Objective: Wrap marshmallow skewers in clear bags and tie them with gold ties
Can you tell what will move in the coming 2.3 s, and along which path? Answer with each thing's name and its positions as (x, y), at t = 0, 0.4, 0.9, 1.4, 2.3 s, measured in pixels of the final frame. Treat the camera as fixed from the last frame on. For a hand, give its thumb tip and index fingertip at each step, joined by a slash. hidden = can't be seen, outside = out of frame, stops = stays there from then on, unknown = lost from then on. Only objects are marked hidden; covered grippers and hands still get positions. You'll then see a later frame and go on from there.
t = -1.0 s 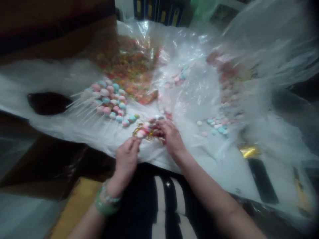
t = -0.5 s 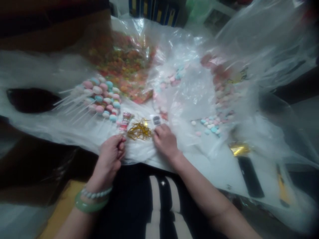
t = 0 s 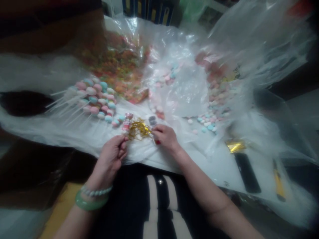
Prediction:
marshmallow skewer in clear bag: (127, 125) (127, 123) (142, 125) (140, 126) (149, 183)
gold twist tie: hidden hidden (145, 134) (139, 138) (134, 162)
left hand: (126, 136)/(126, 140) (127, 136)/(127, 140) (144, 136)/(140, 141) (141, 136)/(135, 142) (136, 165)/(130, 167)
right hand: (153, 132)/(152, 135) (155, 128)/(156, 131) (148, 134)/(145, 137) (139, 138)/(143, 143) (134, 176)/(141, 181)

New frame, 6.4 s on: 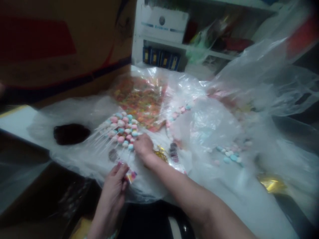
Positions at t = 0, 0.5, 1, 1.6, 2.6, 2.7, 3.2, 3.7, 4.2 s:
pastel marshmallow skewer: hidden (141, 121) (144, 132) (148, 149) (151, 168) (150, 168) (162, 155) (167, 153) (161, 154)
clear printed candy bag: (122, 166) (121, 159) (116, 159) (134, 173) (139, 170) (139, 170) (130, 164) (145, 162) (148, 166)
left hand: (131, 162)/(127, 168) (129, 154)/(123, 156) (129, 160)/(120, 161) (147, 165)/(148, 161) (147, 164)/(144, 157) (147, 164)/(144, 158) (142, 155)/(142, 154) (161, 161)/(159, 159) (165, 166)/(159, 166)
right hand: (136, 141)/(135, 143) (147, 132)/(147, 132) unknown

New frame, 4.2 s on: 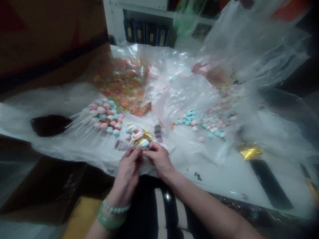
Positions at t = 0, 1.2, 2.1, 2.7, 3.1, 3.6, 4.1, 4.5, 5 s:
pastel marshmallow skewer: (139, 136) (140, 146) (137, 153) (139, 151) (139, 151) (136, 156) (137, 154) (137, 153) (137, 151)
clear printed candy bag: (127, 147) (116, 148) (111, 149) (115, 150) (115, 150) (113, 151) (116, 147) (123, 146) (126, 144)
left hand: (144, 146)/(139, 147) (116, 146)/(119, 144) (115, 145)/(115, 143) (118, 147)/(118, 147) (118, 148)/(118, 148) (117, 146)/(117, 147) (126, 144)/(123, 144) (131, 145)/(133, 146) (135, 144)/(137, 146)
right hand: (141, 152)/(148, 152) (155, 156)/(151, 158) (157, 160)/(148, 158) (159, 158)/(150, 156) (159, 159)/(149, 155) (156, 161)/(147, 161) (152, 162)/(148, 166) (149, 167)/(150, 166) (149, 161)/(147, 162)

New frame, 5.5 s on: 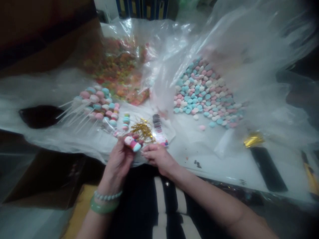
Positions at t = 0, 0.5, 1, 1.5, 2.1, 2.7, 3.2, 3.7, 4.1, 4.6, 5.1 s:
pastel marshmallow skewer: (130, 141) (132, 141) (133, 141) (130, 138) (125, 141) (114, 140) (124, 142) (125, 135) (123, 136) (121, 143) (145, 132)
clear printed candy bag: (125, 138) (127, 137) (125, 137) (128, 137) (125, 141) (114, 140) (124, 142) (125, 135) (123, 136) (121, 143) (145, 132)
left hand: (124, 132)/(132, 135) (126, 133)/(135, 136) (130, 134)/(135, 136) (137, 136)/(142, 139) (150, 149)/(144, 153) (130, 134)/(141, 137) (144, 143)/(149, 142) (141, 142)/(143, 134) (139, 136)/(143, 136) (139, 142)/(145, 137) (143, 145)/(144, 150)
right hand: (142, 155)/(143, 156) (141, 156)/(143, 155) (148, 149)/(144, 151) (145, 149)/(141, 151) (149, 149)/(142, 142) (140, 154)/(138, 157) (144, 149)/(138, 143) (146, 147)/(138, 145) (142, 148)/(137, 147) (137, 147)/(137, 151) (137, 136)/(141, 130)

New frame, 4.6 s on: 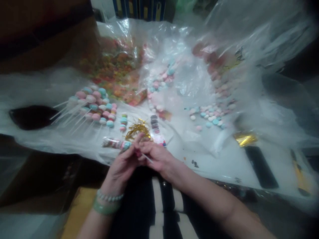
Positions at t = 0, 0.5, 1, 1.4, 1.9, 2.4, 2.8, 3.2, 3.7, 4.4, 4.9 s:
pastel marshmallow skewer: (118, 144) (143, 133) (115, 129) (114, 125) (125, 128) (136, 130) (139, 130) (148, 131) (148, 131) (145, 131) hidden
clear printed candy bag: (118, 144) (143, 133) (115, 129) (114, 125) (125, 128) (136, 130) (139, 130) (148, 131) (148, 131) (145, 131) hidden
gold twist tie: hidden hidden hidden (133, 126) (139, 135) (145, 145) (142, 144) (144, 143) (143, 143) (142, 142) (139, 134)
left hand: (137, 143)/(142, 138) (141, 146)/(142, 151) (116, 141)/(116, 145) (121, 135)/(121, 136) unknown
right hand: (135, 148)/(135, 152) (135, 137)/(139, 131) (135, 120)/(134, 120) (136, 119)/(137, 121) (143, 148)/(137, 145) (147, 150)/(149, 148) (147, 147)/(143, 148) stops

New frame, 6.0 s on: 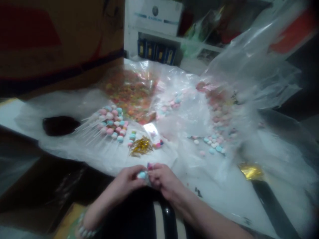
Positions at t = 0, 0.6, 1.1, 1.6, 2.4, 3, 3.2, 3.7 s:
clear printed candy bag: hidden hidden hidden (156, 137) (120, 160) (109, 163) (113, 163) (108, 165)
stack of clear printed bags: (154, 135) (154, 135) (155, 134) (163, 142) (159, 144) (159, 144) hidden hidden
right hand: (147, 176)/(150, 176) (144, 160)/(144, 164) (159, 144)/(155, 140) (169, 147)/(165, 148) (129, 165)/(129, 170) (128, 128)/(127, 129) (128, 123)/(127, 124) (128, 131)/(127, 133)

